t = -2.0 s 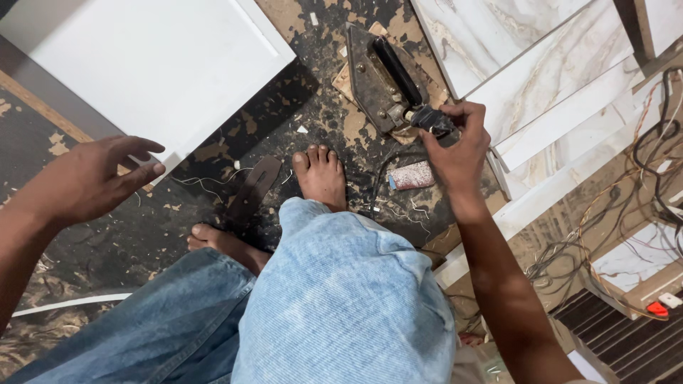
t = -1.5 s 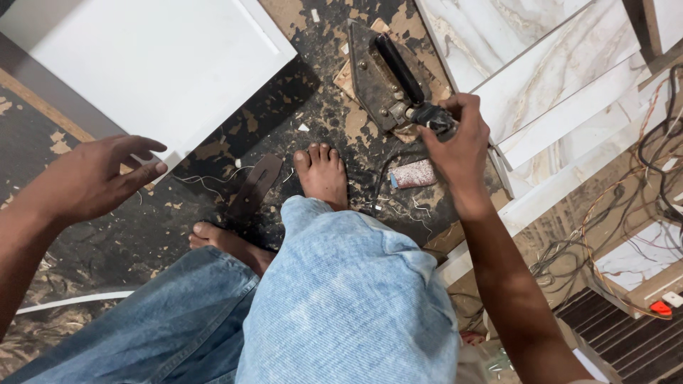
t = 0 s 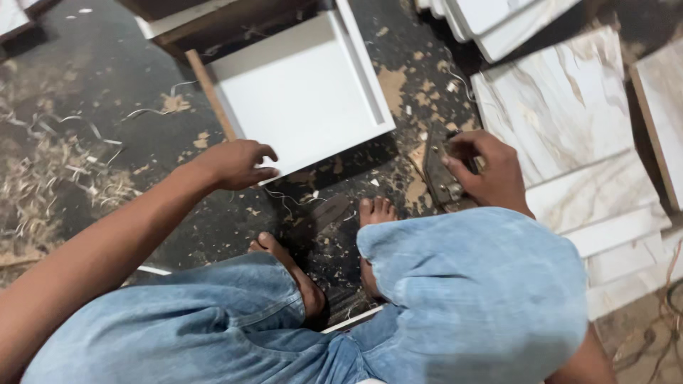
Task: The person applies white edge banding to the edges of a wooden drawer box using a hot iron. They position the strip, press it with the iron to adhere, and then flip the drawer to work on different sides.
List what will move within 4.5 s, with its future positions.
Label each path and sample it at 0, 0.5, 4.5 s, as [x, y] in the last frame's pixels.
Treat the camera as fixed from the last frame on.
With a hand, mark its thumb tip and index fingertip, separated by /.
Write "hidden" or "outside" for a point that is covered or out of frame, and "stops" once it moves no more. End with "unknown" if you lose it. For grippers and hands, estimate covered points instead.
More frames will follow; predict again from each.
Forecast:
left hand: [275, 173]/[272, 159] [281, 176]/[279, 161] [299, 155]/[294, 140]
right hand: [447, 160]/[455, 145] [367, 143]/[363, 144] [345, 208]/[351, 202]

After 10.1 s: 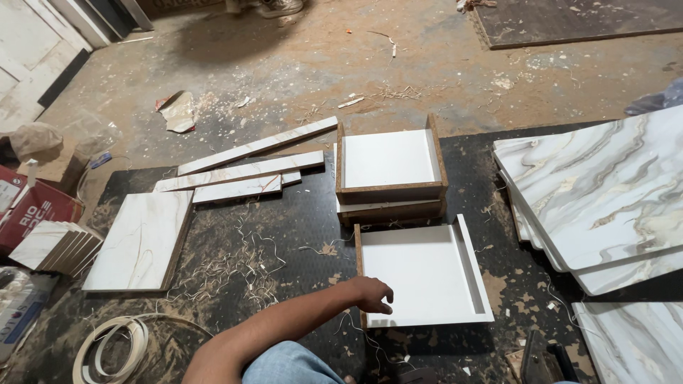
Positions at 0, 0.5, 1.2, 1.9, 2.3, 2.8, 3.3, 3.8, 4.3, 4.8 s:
old metal electric iron with black handle: [545, 359] [545, 359] [545, 359] [545, 359] [545, 359] [545, 359] [545, 359] [545, 359] [545, 359] [550, 383]
left hand: [393, 315]/[389, 300] [392, 315]/[389, 302] [391, 315]/[387, 302] [388, 316]/[385, 303] [388, 315]/[385, 303] [387, 315]/[385, 302] [391, 326]/[391, 309] [413, 338]/[411, 317] [409, 340]/[410, 317] [462, 338]/[464, 321]
right hand: outside outside outside outside outside outside [423, 348]/[427, 324] [423, 346]/[424, 314] [461, 338]/[470, 305] [561, 371]/outside

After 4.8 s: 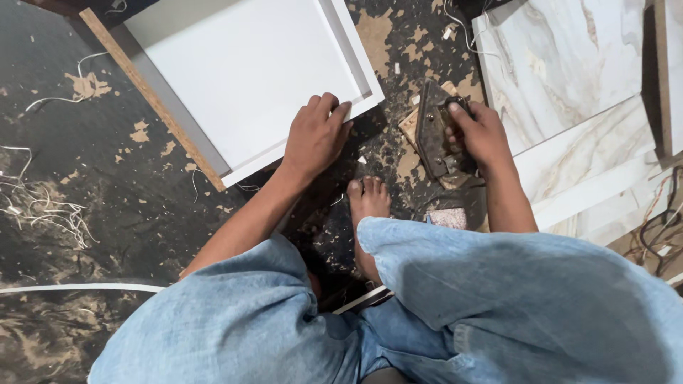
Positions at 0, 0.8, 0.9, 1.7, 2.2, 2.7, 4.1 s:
old metal electric iron with black handle: [445, 137] [446, 137] [442, 135] [365, 108] [323, 135] [287, 152] [248, 173]
left hand: [350, 126]/[348, 105] [353, 118]/[347, 105] [354, 118]/[348, 106] [322, 139]/[314, 116] [288, 157]/[287, 148] [267, 167]/[260, 154] [248, 176]/[241, 167]
right hand: [451, 108]/[451, 123] [447, 102]/[455, 123] [445, 100]/[454, 123] [363, 73]/[388, 100] [318, 99]/[347, 125] [281, 119]/[311, 141] [239, 141]/[272, 162]

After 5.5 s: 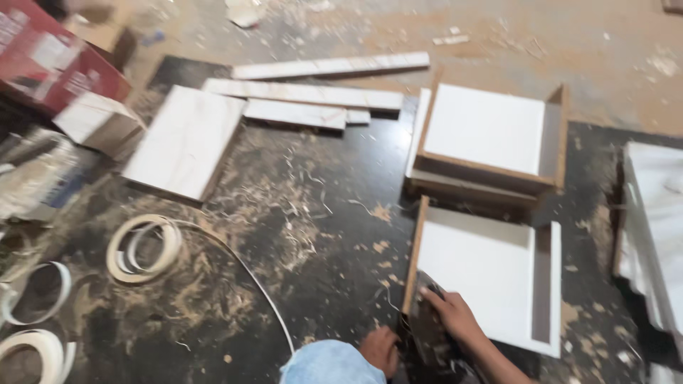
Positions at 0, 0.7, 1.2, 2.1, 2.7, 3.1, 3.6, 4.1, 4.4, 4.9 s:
left hand: [398, 347]/[402, 332] [398, 349]/[399, 342] [397, 350]/[398, 342] [370, 278]/[372, 274] [386, 279]/[392, 276] [395, 295]/[396, 294] stops

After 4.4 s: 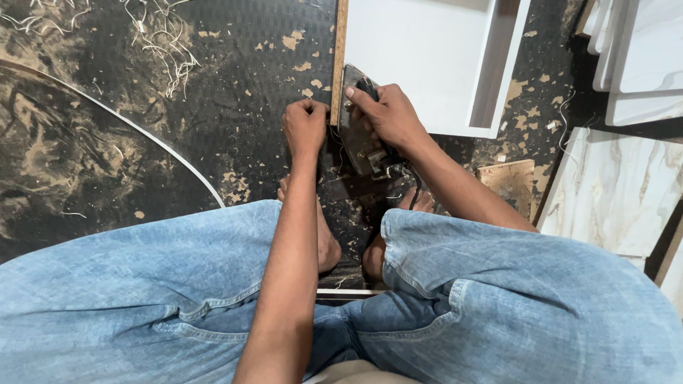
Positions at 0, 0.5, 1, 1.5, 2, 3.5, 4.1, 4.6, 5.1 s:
old metal electric iron with black handle: [365, 124] [363, 124] [400, 126] [433, 130] [466, 133] [472, 134] [447, 133] stops
left hand: [320, 104]/[323, 105] [319, 106]/[323, 105] [343, 80]/[322, 72] [345, 83]/[311, 59] [340, 83]/[309, 57] [407, 138]/[409, 99] [381, 132]/[368, 96] [383, 133]/[365, 100] [381, 133]/[364, 102]
right hand: [349, 91]/[359, 121] [349, 92]/[359, 121] [395, 92]/[397, 121] [434, 98]/[432, 128] [478, 97]/[468, 125] [471, 131]/[481, 132] [452, 149]/[461, 142] [449, 150]/[458, 145] [449, 151]/[459, 149]

